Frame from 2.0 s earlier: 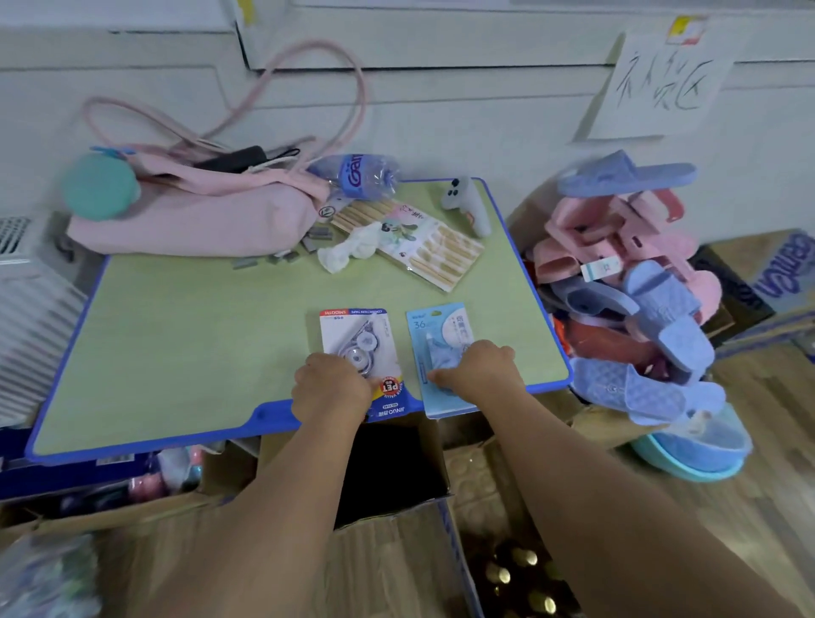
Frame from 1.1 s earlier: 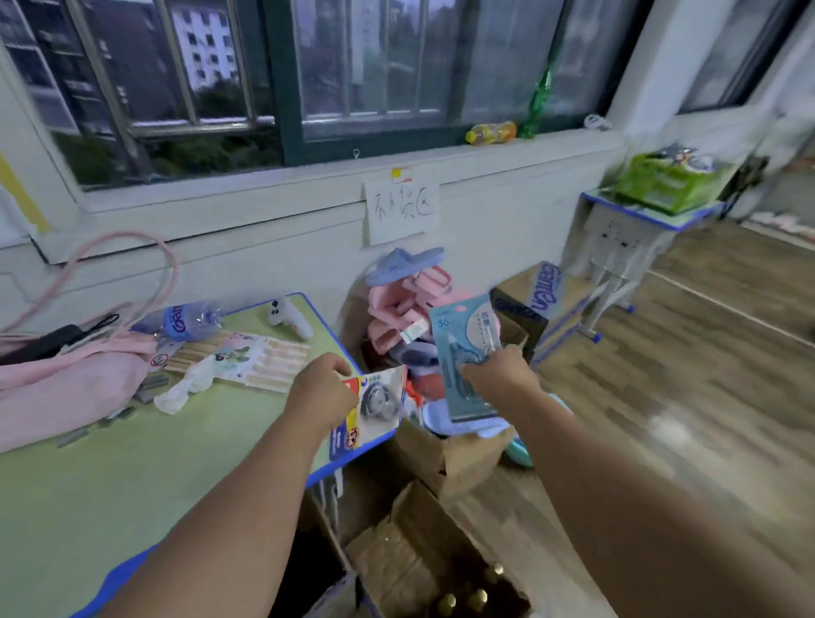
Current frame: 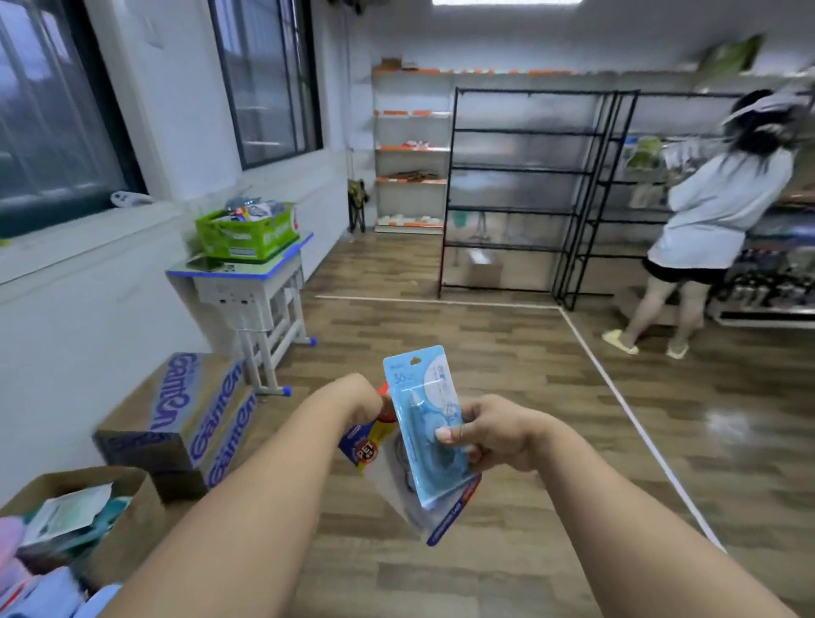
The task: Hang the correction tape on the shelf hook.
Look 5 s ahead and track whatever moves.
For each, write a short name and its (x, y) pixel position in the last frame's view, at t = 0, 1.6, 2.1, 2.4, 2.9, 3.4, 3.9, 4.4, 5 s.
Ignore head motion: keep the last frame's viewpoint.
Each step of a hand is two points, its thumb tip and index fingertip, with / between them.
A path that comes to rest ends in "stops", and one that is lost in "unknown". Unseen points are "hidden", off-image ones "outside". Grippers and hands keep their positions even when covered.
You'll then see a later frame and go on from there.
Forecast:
white, red and blue correction tape pack: (401, 478) (513, 202) (520, 181) (505, 175) (486, 159) (484, 144) (480, 141) stops
light blue correction tape pack: (429, 423) (542, 207) (524, 185) (516, 175) (505, 162) (497, 151) (493, 149) (495, 148) (499, 151)
left hand: (374, 414)/(376, 416) (503, 203)/(505, 207) (509, 185)/(514, 185) (497, 176)/(498, 180) (480, 161)/(482, 164) (477, 146)/(479, 147) (474, 141)/(476, 144) (472, 140)/(473, 144) (470, 140)/(469, 145)
right hand: (434, 440)/(436, 439) (544, 207)/(547, 214) unknown

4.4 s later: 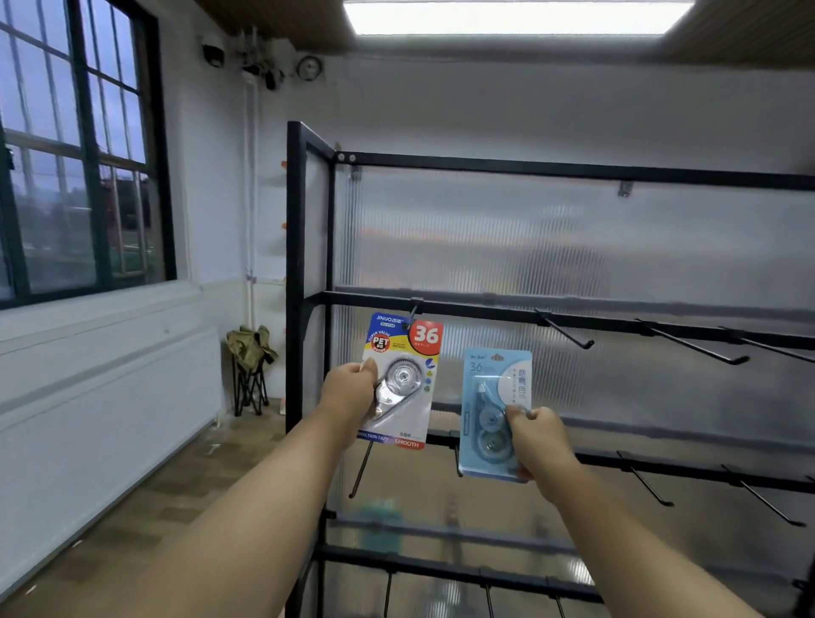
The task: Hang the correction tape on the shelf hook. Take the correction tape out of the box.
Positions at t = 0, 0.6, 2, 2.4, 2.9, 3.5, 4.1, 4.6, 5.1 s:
white, red and blue correction tape pack: (400, 380) (406, 357) (413, 349) stops
light blue correction tape pack: (495, 413) (523, 435) (561, 385) (546, 362) stops
left hand: (374, 360)/(383, 379) (385, 339)/(386, 356) (389, 404)/(397, 407) (352, 417)/(355, 429) (283, 480)/(287, 493) unknown
right hand: (509, 402)/(511, 420) (540, 424)/(540, 445) (582, 371)/(584, 396) (566, 358)/(574, 380) (376, 540)/(389, 525) unknown

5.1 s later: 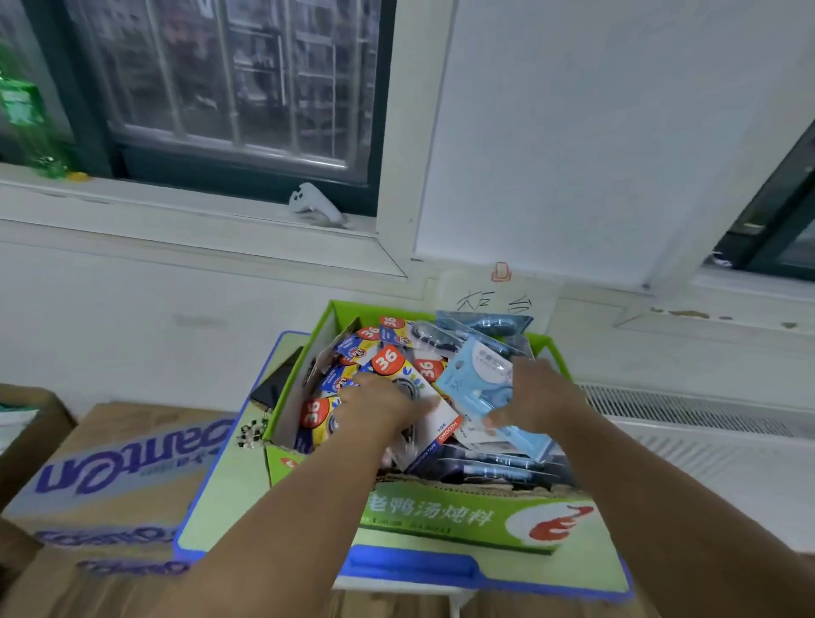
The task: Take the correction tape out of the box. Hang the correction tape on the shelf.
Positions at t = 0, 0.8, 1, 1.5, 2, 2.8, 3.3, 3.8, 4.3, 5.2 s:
white, red and blue correction tape pack: (410, 401) (408, 402) (413, 403) (435, 367) (690, 488) hidden hidden hidden hidden hidden
light blue correction tape pack: (490, 389) (527, 391) (522, 391) (531, 372) outside hidden hidden hidden hidden hidden
left hand: (439, 396)/(355, 385) (441, 391)/(388, 407) (440, 390)/(394, 377) (415, 361)/(413, 371) (665, 421)/(664, 452) unknown
right hand: (479, 423)/(510, 368) (511, 411)/(560, 372) (507, 406)/(555, 373) (536, 378)/(566, 369) outside unknown

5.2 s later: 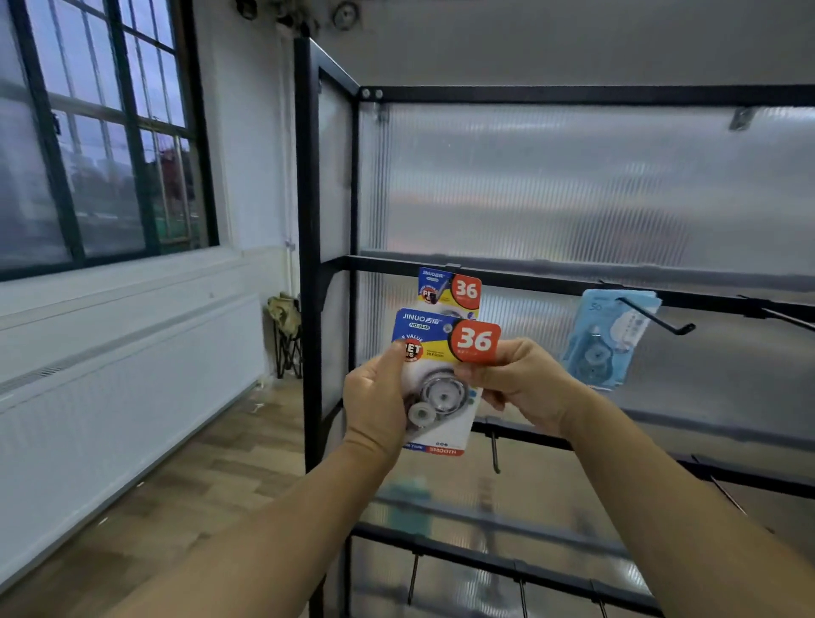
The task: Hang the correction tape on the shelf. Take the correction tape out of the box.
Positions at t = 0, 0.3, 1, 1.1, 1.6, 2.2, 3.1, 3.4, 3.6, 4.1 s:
white, red and blue correction tape pack: (439, 382) (435, 364) (441, 358) (442, 346) (447, 318) stops
left hand: (402, 340)/(422, 350) (389, 337)/(411, 355) (395, 347)/(405, 359) (385, 353)/(388, 346) (353, 398)/(361, 400) outside unknown
right hand: (452, 369)/(445, 367) (449, 325)/(447, 335) (452, 311)/(451, 336) (452, 302)/(452, 330) (408, 424)/(417, 432) outside unknown

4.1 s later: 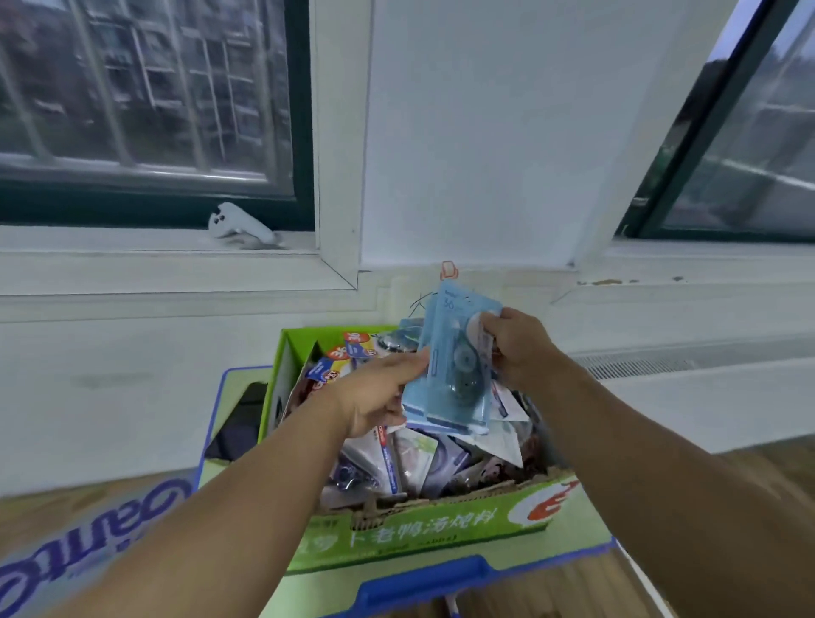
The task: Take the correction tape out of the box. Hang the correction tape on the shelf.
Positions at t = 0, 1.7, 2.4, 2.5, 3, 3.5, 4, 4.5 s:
light blue correction tape pack: (456, 357) (769, 498) hidden hidden hidden hidden hidden hidden
light blue correction tape pack: (439, 372) (657, 406) hidden hidden hidden hidden hidden hidden
left hand: (429, 353)/(434, 366) (602, 388)/(616, 399) unknown
right hand: (476, 319)/(470, 323) (808, 461)/(789, 452) unknown

